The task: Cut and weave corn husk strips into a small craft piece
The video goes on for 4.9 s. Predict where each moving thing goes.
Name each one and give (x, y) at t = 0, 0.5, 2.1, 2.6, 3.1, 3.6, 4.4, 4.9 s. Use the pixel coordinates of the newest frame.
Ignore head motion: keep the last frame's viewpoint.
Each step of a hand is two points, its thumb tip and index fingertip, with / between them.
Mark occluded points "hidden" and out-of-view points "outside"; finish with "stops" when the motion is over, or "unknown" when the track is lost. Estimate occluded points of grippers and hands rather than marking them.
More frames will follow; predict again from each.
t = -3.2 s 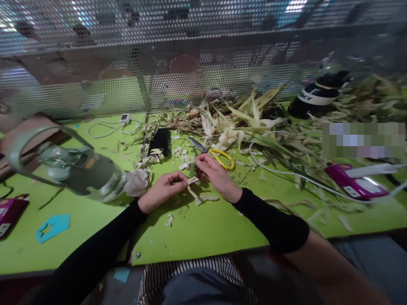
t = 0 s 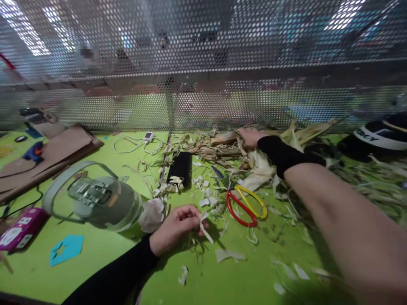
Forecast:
small woven corn husk piece: (203, 225) (203, 228) (203, 231) (202, 231) (202, 230) (203, 229) (198, 217) (196, 222)
scissors with red and yellow handles: (237, 197) (237, 197) (237, 197) (238, 204) (245, 136) (224, 142) stops
bundle of green twine: (225, 181) (225, 181) (225, 181) (225, 181) (225, 181) (222, 183) outside hidden
bunch of pale green corn husks: (273, 158) (309, 159) hidden (278, 167) stops
long dried tan corn husk: (226, 137) (225, 158) hidden (191, 135) stops
left hand: (203, 217)/(199, 220) (202, 219)/(199, 225) (201, 223)/(198, 229) (202, 223)/(199, 229) (202, 223)/(199, 228) (202, 221)/(199, 228) (199, 215)/(194, 215) (198, 223)/(191, 214)
right hand: (227, 130)/(229, 125) (250, 162)/(240, 163) unknown

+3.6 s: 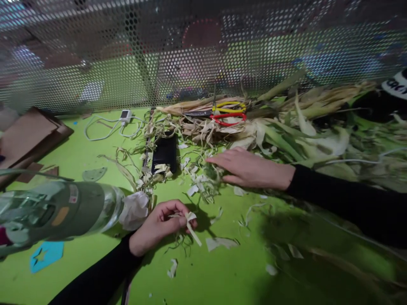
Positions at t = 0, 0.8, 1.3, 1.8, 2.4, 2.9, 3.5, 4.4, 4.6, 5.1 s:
small woven corn husk piece: (191, 224) (185, 211) (182, 219) (185, 206) (182, 206) (189, 223) (172, 194) (183, 205) (180, 200) (168, 200)
left hand: (190, 217)/(188, 221) (184, 212)/(181, 207) (182, 224)/(176, 209) (183, 208)/(178, 202) (184, 200)/(178, 202) (194, 220)/(188, 219) (171, 190)/(167, 193) (179, 198)/(175, 203) (176, 195)/(173, 198) (170, 201)/(165, 196)
right hand: (221, 176)/(204, 163) outside/(378, 102) (250, 192)/(246, 183) (182, 202)/(185, 200) (190, 202)/(190, 201) (186, 204)/(191, 204) (215, 177)/(217, 179) (194, 206)/(196, 201) (197, 200)/(202, 197) (194, 204)/(196, 211)

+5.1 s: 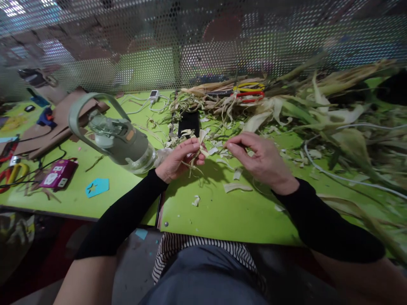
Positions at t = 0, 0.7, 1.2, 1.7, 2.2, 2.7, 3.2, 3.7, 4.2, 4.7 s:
small woven corn husk piece: (202, 146) (214, 158) (226, 172) (209, 152) (221, 172) (219, 159) (218, 162) (216, 150) (212, 159) (211, 164)
left hand: (206, 143)/(199, 144) (215, 155)/(210, 157) (225, 168)/(221, 156) (207, 145)/(205, 147) (218, 172)/(221, 157) (219, 155)/(216, 156) (222, 160)/(216, 161) (216, 150)/(211, 155) (215, 148)/(209, 152) (217, 157)/(210, 159)
right hand: (226, 143)/(226, 152) (224, 149)/(222, 154) (217, 152)/(218, 157) (215, 154)/(214, 162) (212, 157)/(221, 166) (212, 155)/(215, 157) (214, 154)/(213, 156) (215, 150)/(213, 151) (222, 148)/(223, 158) (208, 162)/(212, 170)

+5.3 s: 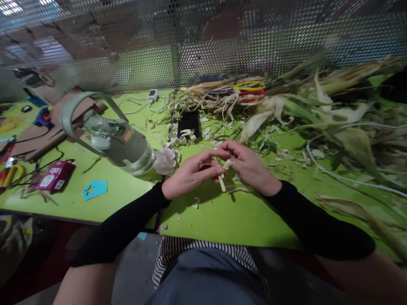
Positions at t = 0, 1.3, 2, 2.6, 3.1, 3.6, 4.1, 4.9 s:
small woven corn husk piece: (223, 174) (216, 161) (206, 179) (207, 179) (208, 179) (207, 175) (205, 174) (207, 179)
left hand: (227, 171)/(226, 163) (213, 155)/(214, 157) (202, 176)/(203, 175) (205, 173)/(205, 174) (204, 171)/(203, 173) (201, 167)/(201, 169) (202, 165)/(200, 171) (201, 170)/(199, 173)
right hand: (212, 150)/(218, 157) (216, 152)/(215, 154) (208, 171)/(210, 174) (215, 157)/(223, 162) (208, 170)/(212, 174) (210, 174)/(211, 177) (206, 170)/(206, 172) (202, 167)/(204, 171)

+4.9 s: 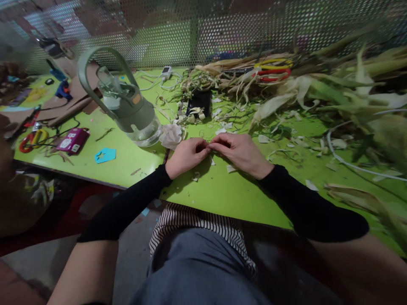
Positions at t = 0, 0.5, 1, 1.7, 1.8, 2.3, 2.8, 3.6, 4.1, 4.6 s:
small woven corn husk piece: (212, 158) (212, 157) (212, 156) (209, 150) (206, 149) (222, 155) (217, 155) (216, 155) (224, 157) (223, 152)
left hand: (208, 148)/(205, 152) (206, 147)/(205, 150) (205, 152)/(205, 150) (194, 145)/(198, 150) (192, 144)/(195, 149) (200, 152)/(199, 156) (206, 146)/(202, 148) (209, 147)/(205, 150) (217, 148)/(212, 152) (215, 144)/(210, 147)
right hand: (208, 144)/(210, 149) (211, 146)/(210, 150) (208, 146)/(211, 151) (215, 141)/(217, 149) (216, 140)/(219, 149) (213, 139)/(219, 147) (208, 139)/(218, 147) (209, 141)/(218, 150) (220, 130)/(223, 128) (214, 141)/(215, 147)

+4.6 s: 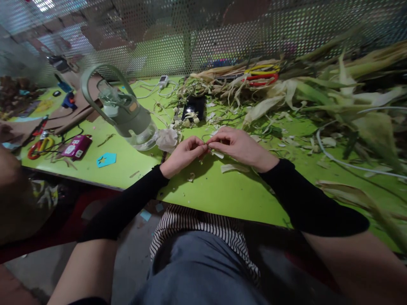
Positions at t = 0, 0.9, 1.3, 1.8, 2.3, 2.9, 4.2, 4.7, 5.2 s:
small woven corn husk piece: (216, 153) (209, 151) (206, 152) (205, 153) (203, 154) (203, 151) (200, 155) (204, 148) (213, 143)
left hand: (208, 145)/(203, 148) (206, 147)/(200, 146) (206, 148)/(200, 144) (203, 144)/(198, 139) (201, 144)/(200, 139) (202, 142)/(203, 136) (196, 138)/(199, 134) (197, 140)/(200, 133) (211, 141)/(206, 143)
right hand: (207, 143)/(208, 148) (206, 142)/(211, 148) (205, 144)/(212, 148) (206, 144)/(205, 147) (201, 143)/(204, 150) (202, 142)/(208, 145) (201, 155)/(210, 156) (205, 138)/(210, 140) (206, 137)/(212, 138)

